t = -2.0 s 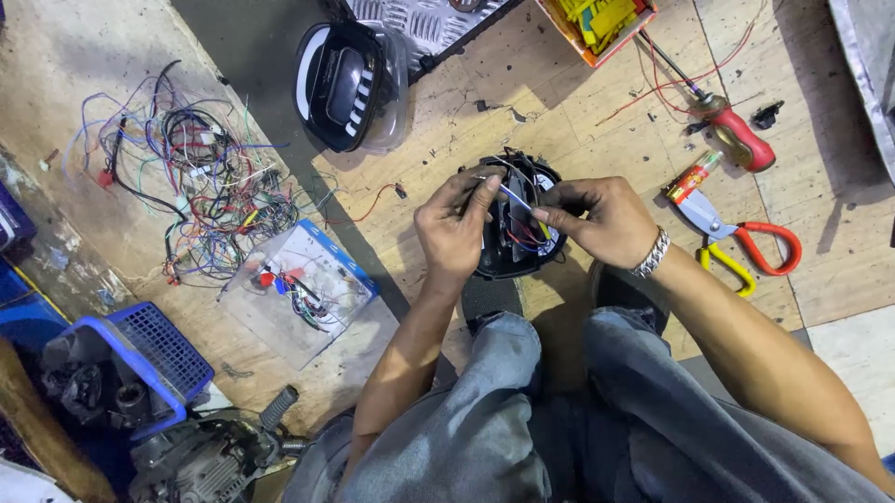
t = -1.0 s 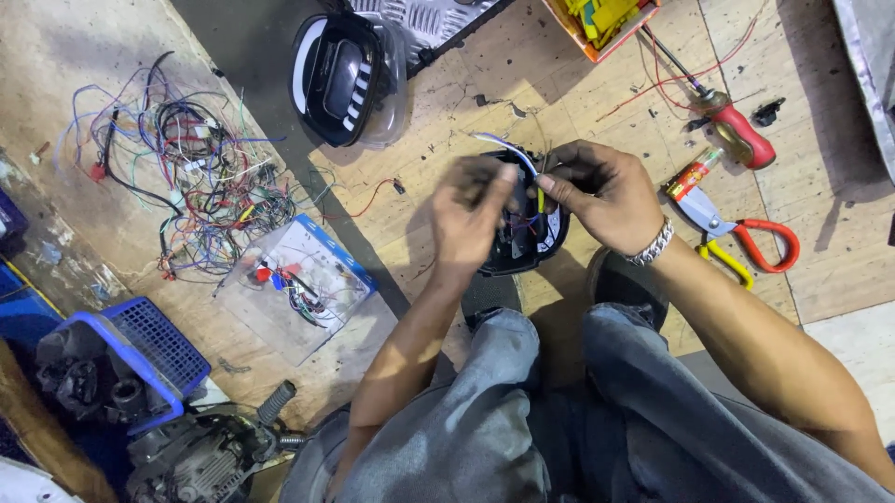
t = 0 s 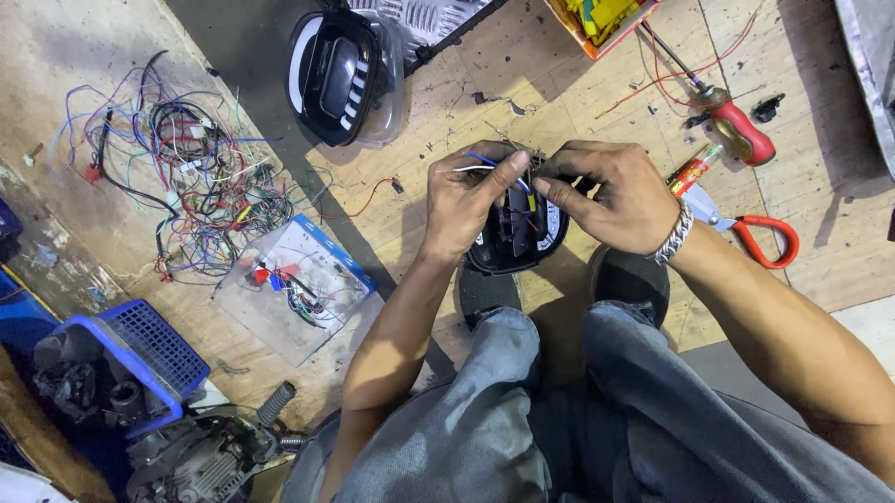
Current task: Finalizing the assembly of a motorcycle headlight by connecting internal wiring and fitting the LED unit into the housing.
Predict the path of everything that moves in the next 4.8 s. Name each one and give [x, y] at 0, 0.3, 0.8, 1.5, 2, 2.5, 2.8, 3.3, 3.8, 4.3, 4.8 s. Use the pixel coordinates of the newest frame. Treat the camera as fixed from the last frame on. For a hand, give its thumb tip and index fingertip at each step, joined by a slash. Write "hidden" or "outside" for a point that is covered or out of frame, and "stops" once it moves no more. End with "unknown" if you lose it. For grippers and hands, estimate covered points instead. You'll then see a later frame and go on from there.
LED module with lenses and attached wires: [519, 219] [519, 219] [520, 216] [520, 217] [515, 207] [508, 201] [506, 205] [509, 213] [506, 212] [500, 206] [500, 206]
left hand: [525, 159]/[521, 158] [535, 169]/[526, 162] [489, 142]/[488, 138] [521, 193]/[516, 181] [496, 156]/[487, 145] [470, 146]/[464, 137] [486, 153]/[475, 142] [508, 176]/[501, 164] [515, 183]/[507, 172] [462, 174]/[466, 166] [425, 188]/[433, 176]
right hand: [543, 181]/[541, 178] [532, 192]/[537, 181] [526, 191]/[531, 185] [523, 206]/[517, 194] [516, 202]/[515, 202] [521, 212]/[521, 189] [509, 161]/[507, 146] [489, 134]/[500, 134] [492, 130]/[508, 129] [526, 178]/[523, 155] [525, 222]/[553, 166]

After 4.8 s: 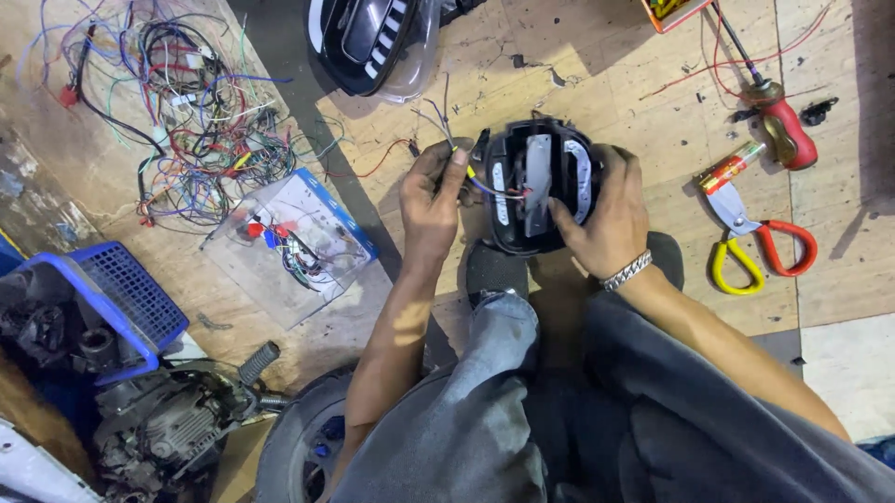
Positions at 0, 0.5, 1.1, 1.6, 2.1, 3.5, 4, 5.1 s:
LED module with lenses and attached wires: [536, 184] [537, 188] [536, 196] [528, 204] [561, 198] [529, 205] [528, 202] [531, 190]
left hand: [461, 156]/[469, 143] [446, 174]/[411, 161] [535, 229]/[523, 225] [510, 214]/[512, 222] [503, 141]/[514, 161] [518, 227]/[541, 216] [508, 226]/[526, 204] [513, 227]/[513, 161]
right hand: [555, 205]/[597, 148] [569, 204]/[607, 150] [569, 206]/[600, 158] [554, 218]/[569, 181] [574, 202]/[577, 194] [584, 212]/[580, 206] [571, 216]/[570, 212] [594, 185]/[602, 162]

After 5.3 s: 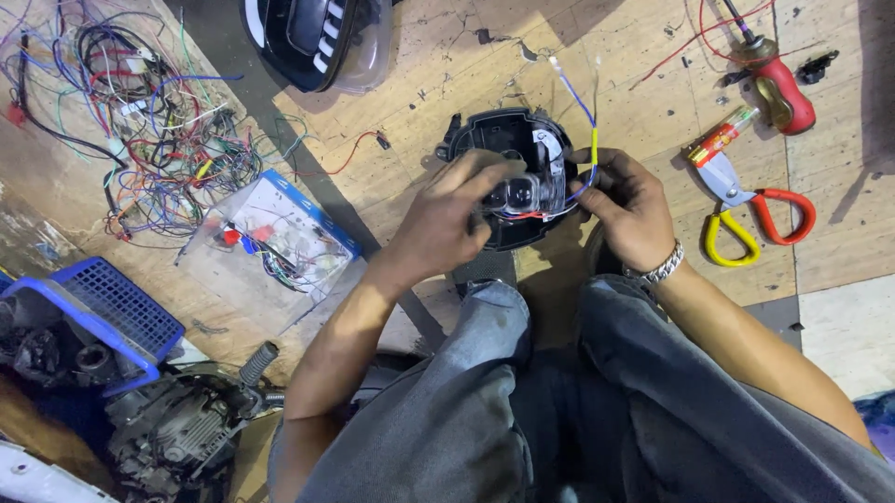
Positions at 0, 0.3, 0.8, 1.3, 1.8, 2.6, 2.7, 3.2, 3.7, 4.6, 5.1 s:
black headlight housing: [509, 177] [516, 177] [509, 170] [508, 178] [521, 180] [507, 179] [512, 176] [516, 182] [520, 184] [509, 195] [503, 205]
LED module with lenses and attached wires: [517, 191] [530, 201] [513, 220] [560, 226] [554, 231] [520, 198] [521, 191] [591, 209] [607, 222] [601, 224] [593, 230]
left hand: [477, 224]/[524, 170] [498, 183]/[534, 179] [510, 223]/[496, 214] [521, 267]/[508, 252] [502, 101]/[502, 107] [495, 247]/[486, 226] [491, 235]/[487, 218] [471, 200]/[467, 193] [469, 201]/[470, 184] [477, 200]/[478, 187] [471, 212]/[471, 200]
right hand: [574, 182]/[575, 153] [562, 205]/[567, 181] [560, 229]/[566, 182] [570, 255]/[579, 204] [586, 251]/[559, 219] [555, 244]/[548, 205] [565, 229]/[559, 208] [641, 157]/[622, 162] [591, 154]/[594, 153] [552, 189]/[568, 158] [542, 201]/[556, 169]

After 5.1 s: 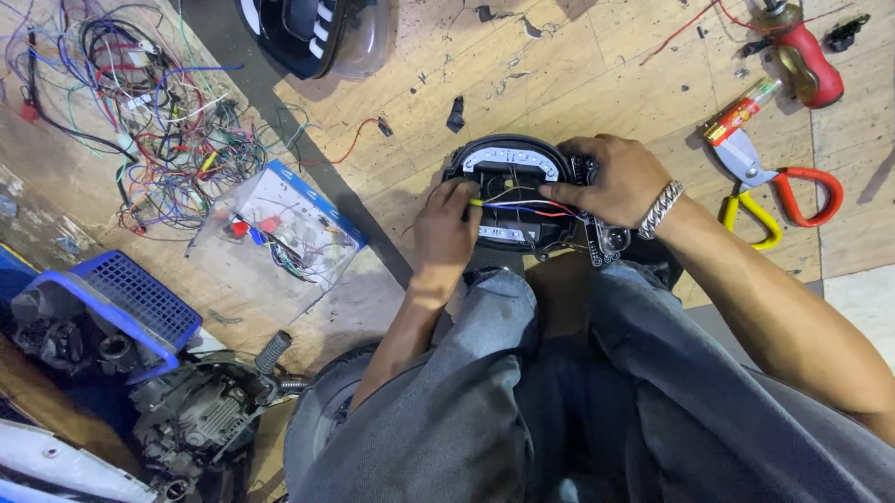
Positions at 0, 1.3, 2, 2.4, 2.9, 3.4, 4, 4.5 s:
black headlight housing: [509, 193] [513, 205] [507, 206] [509, 205] [499, 216] [500, 214] [491, 218] [491, 216]
LED module with lenses and attached wires: [603, 217] [603, 225] [601, 231] [603, 233] [594, 239] [591, 238] [583, 243] [584, 243]
left hand: [477, 201]/[476, 188] [496, 195]/[496, 194] [500, 195]/[495, 194] [499, 205]/[495, 200] [494, 209]/[492, 202] [511, 196]/[497, 188] [498, 206]/[481, 186] [501, 197]/[481, 182]
right hand: [548, 188]/[563, 154] [556, 198]/[569, 186] [547, 195]/[563, 182] [552, 198]/[566, 183] [539, 211]/[556, 192] [540, 207]/[558, 190] [531, 213]/[550, 193] [534, 212]/[555, 191]

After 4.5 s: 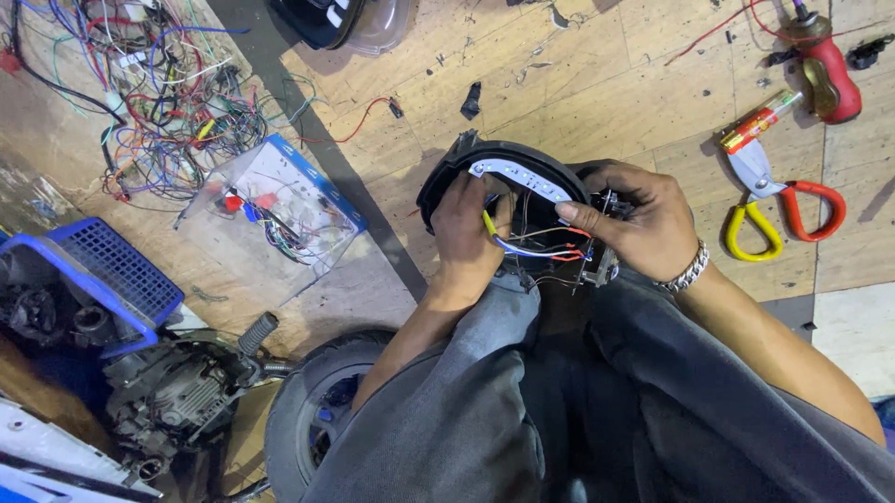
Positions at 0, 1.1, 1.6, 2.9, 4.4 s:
black headlight housing: [506, 207] [543, 185] [535, 138] [563, 139] [610, 196]
LED module with lenses and attached wires: [600, 242] [639, 250] [634, 219] [639, 158] [695, 268]
left hand: [516, 189]/[498, 171] [432, 187]/[370, 134] [503, 190]/[444, 123] [525, 183]/[484, 137] [538, 169]/[531, 165]
right hand: [553, 206]/[575, 186] [614, 179]/[629, 173] [574, 207]/[618, 142] [567, 157]/[579, 161] [643, 181]/[640, 142]

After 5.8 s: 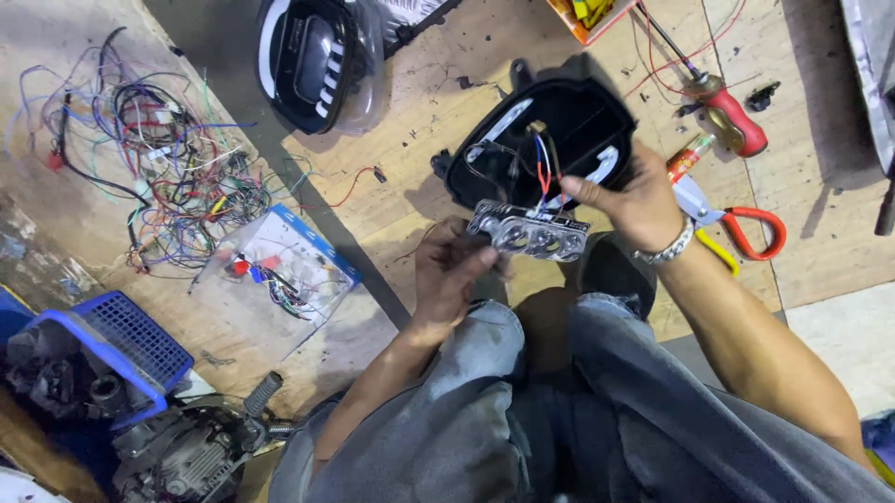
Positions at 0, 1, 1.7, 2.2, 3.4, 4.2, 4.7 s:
black headlight housing: [540, 147] [509, 176] [519, 172] [511, 184] [485, 204] [502, 190] [499, 192]
LED module with lenses and attached wires: [529, 232] [479, 193] [481, 199] [500, 246] [539, 253] [473, 202] [469, 200]
left hand: [505, 247]/[487, 239] [489, 219]/[465, 155] [475, 226]/[456, 157] [478, 264]/[509, 231] [534, 277]/[531, 228] [485, 208]/[469, 200] [481, 215]/[460, 195]
right hand: [561, 183]/[584, 146] [539, 222]/[549, 197] [541, 215]/[555, 187] [544, 227]/[556, 198] [533, 253]/[541, 221] [530, 221]/[540, 193] [529, 223]/[539, 200]

